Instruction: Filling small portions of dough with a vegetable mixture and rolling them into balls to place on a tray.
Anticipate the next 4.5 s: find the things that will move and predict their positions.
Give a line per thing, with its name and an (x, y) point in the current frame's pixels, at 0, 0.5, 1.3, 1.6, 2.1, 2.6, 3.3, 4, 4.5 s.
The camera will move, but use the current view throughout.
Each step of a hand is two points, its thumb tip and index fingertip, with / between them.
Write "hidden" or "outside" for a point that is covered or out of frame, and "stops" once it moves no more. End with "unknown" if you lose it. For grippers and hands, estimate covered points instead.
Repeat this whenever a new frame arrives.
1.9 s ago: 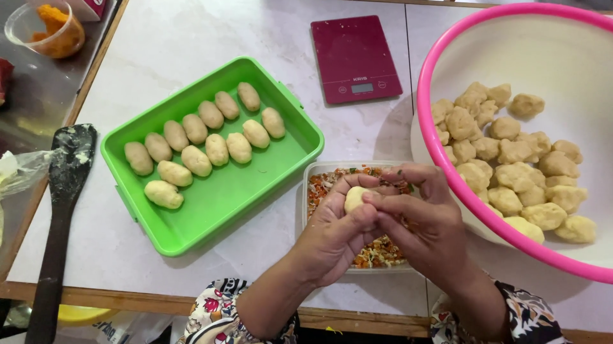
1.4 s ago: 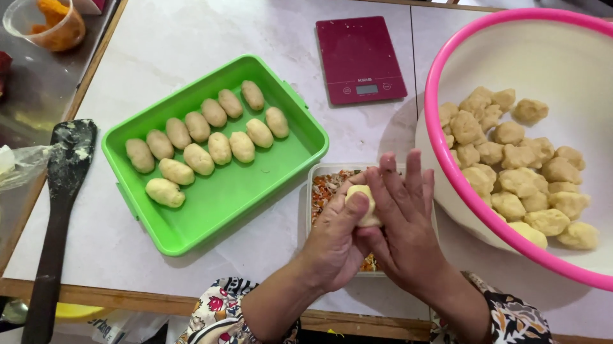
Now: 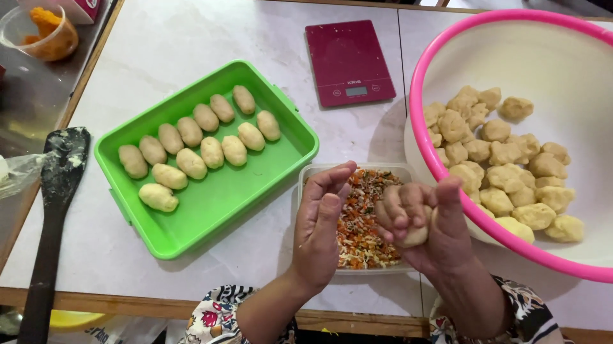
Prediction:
oval filled dough ball: (413, 230) (383, 242) (379, 223) (370, 225) (365, 218) (392, 292) (389, 279) (371, 199) (360, 195)
left hand: (335, 198)/(348, 176) (376, 224)/(381, 190) (375, 218)/(391, 202) (382, 250)/(388, 201) (361, 216)/(378, 193) (373, 242)/(386, 219) (375, 220)/(388, 202) (350, 174)/(361, 173) (354, 194)/(359, 172)
right hand: (454, 186)/(412, 223) (412, 276)/(381, 189) (394, 213)/(373, 168) (399, 222)/(351, 210) (386, 216)/(372, 158) outside/(441, 218) outside/(428, 223) (387, 216)/(388, 203) (378, 213)/(380, 195)

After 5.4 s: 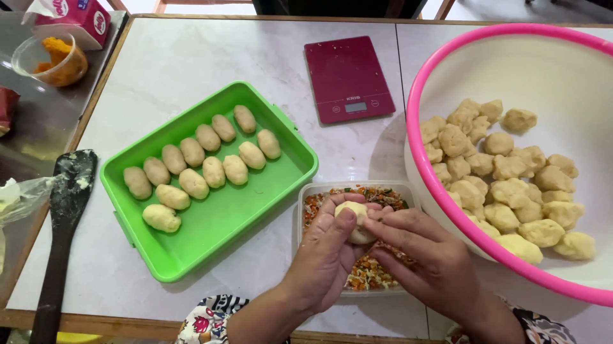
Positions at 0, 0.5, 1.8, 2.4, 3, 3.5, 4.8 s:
oval filled dough ball: (354, 221) (367, 223) (371, 237) (374, 304) (442, 331) (453, 334) (395, 293)
left hand: (352, 213)/(358, 202) (371, 239)/(378, 196) (321, 203)/(365, 188) (307, 274)/(353, 179) outside/(428, 246) outside/(417, 264) (391, 301)/(393, 246)
right hand: (376, 249)/(367, 224) (377, 242)/(379, 226) (380, 249)/(370, 226) outside/(389, 249) outside/(424, 254) outside/(426, 241) (467, 304)/(402, 210)

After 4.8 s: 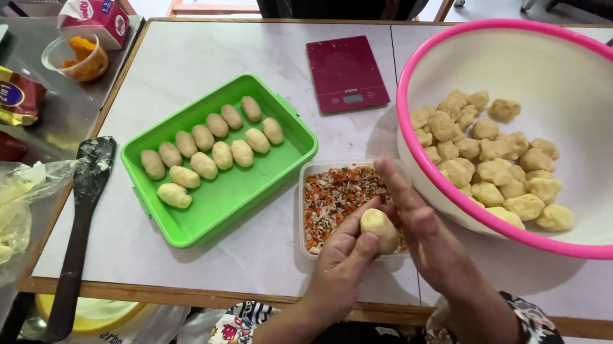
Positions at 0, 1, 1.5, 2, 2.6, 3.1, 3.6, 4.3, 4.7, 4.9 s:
oval filled dough ball: (378, 230) (358, 232) (349, 238) (361, 236) (373, 238) (370, 235) (371, 244) (385, 239) (394, 237) (331, 250)
left hand: (375, 237)/(379, 201) (354, 243)/(341, 190) (360, 238)/(363, 220) (364, 242)/(367, 213) (361, 245)/(371, 213) (359, 237)/(372, 212) (368, 258)/(372, 207) (313, 230)/(363, 196) (310, 232)/(343, 199) (277, 219)/(334, 170)
right hand: (429, 216)/(384, 163) (371, 249)/(368, 217) (361, 264)/(364, 223) (369, 250)/(369, 222) (372, 254)/(372, 220) (374, 249)/(367, 228) (373, 255)/(361, 230) (353, 252)/(359, 200) (417, 196)/(390, 226) (389, 295)/(353, 222)

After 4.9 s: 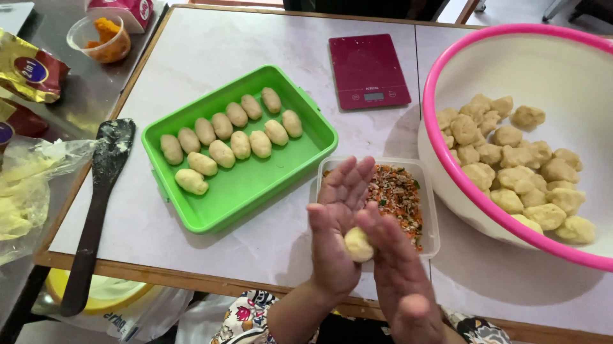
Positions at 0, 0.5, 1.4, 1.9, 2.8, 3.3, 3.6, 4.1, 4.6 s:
oval filled dough ball: (358, 244) (396, 252) (405, 228) (362, 250) (330, 188) (199, 197) (196, 196) (176, 203) hidden
left hand: (306, 209)/(362, 164) (319, 256)/(337, 186) (313, 248)/(343, 181) (314, 234)/(352, 164) (249, 243)/(255, 227) (232, 246)/(233, 238) (206, 251)/(209, 241) (173, 191)/(177, 179) (204, 195)/(207, 190)
right hand: (421, 291)/(381, 217) (414, 235)/(386, 242) (436, 204)/(395, 218) (402, 273)/(371, 225) (309, 153)/(308, 164) (181, 206)/(190, 185) (175, 205)/(188, 182) (223, 215)/(205, 176) (608, 307)/(544, 241)

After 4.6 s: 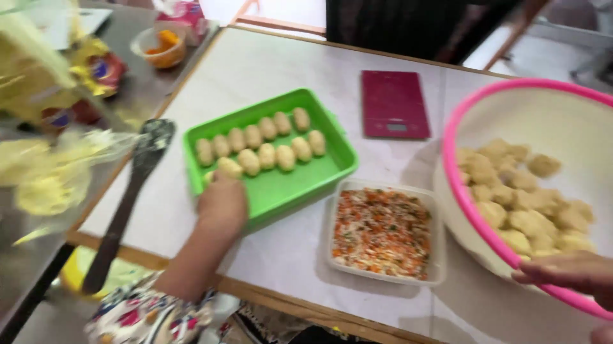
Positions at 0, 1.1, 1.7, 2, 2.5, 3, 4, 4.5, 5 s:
pale yellow dough portion: (576, 215) outside (443, 205) (405, 213) (413, 181) (406, 188) (385, 166) (409, 179) (393, 189)
left hand: (228, 195)/(230, 191) (317, 219)/(315, 213) (384, 193)/(405, 183) (382, 197)/(408, 192) (381, 180)/(419, 175) (378, 173)/(375, 160) (377, 186)/(396, 171) (399, 200)/(394, 167) (384, 188)/(395, 192)
right hand: (591, 328)/(538, 265) (610, 239)/(593, 233) (454, 211)/(436, 198) (390, 290)/(410, 209) (377, 290)/(393, 199) (400, 206)/(408, 189) (383, 261)/(385, 180) (397, 207)/(400, 200) (392, 209)/(398, 166)

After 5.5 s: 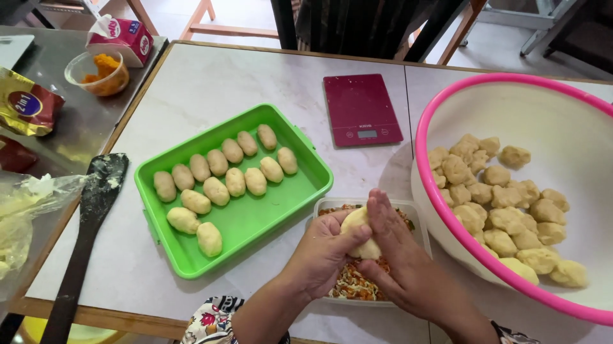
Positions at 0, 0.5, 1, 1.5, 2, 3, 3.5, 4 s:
pale yellow dough portion: (359, 234) (352, 222) (346, 211) (330, 210) (329, 210) (339, 218) (348, 225) (346, 221)
pinch of chopped vegetable filling: hidden hidden hidden hidden hidden (364, 259) (383, 256) (386, 261)
left hand: (369, 226)/(379, 216) (361, 230)/(375, 199) (349, 213)/(356, 190) (331, 201)/(337, 188) (330, 198)/(337, 186) (348, 219)/(350, 195) (351, 217)/(360, 207) (347, 218)/(355, 201)
right hand: (361, 266)/(368, 202) (358, 307)/(355, 210) (432, 257)/(404, 197) (333, 278)/(321, 257) (341, 272)/(335, 265) (367, 266)/(361, 257) (379, 266)/(373, 255) (387, 267)/(381, 252)

